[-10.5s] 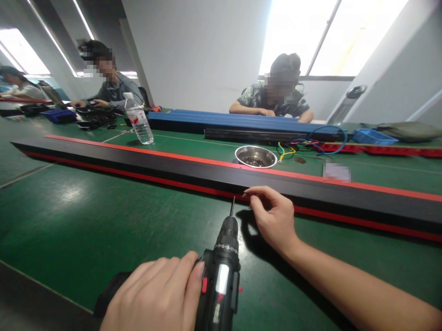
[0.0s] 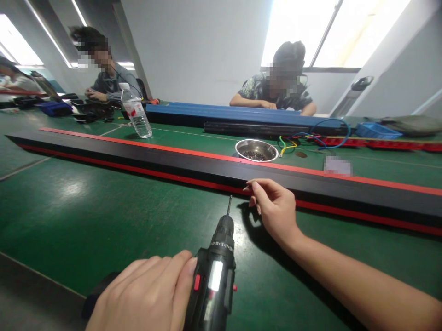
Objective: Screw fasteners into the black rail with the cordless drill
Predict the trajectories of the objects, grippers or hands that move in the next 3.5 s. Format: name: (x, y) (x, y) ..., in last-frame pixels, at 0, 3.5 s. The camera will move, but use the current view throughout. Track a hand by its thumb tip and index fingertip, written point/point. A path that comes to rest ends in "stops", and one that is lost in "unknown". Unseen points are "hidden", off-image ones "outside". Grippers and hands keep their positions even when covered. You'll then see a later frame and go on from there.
right hand: (250, 184)/(246, 187) (233, 192)/(232, 191)

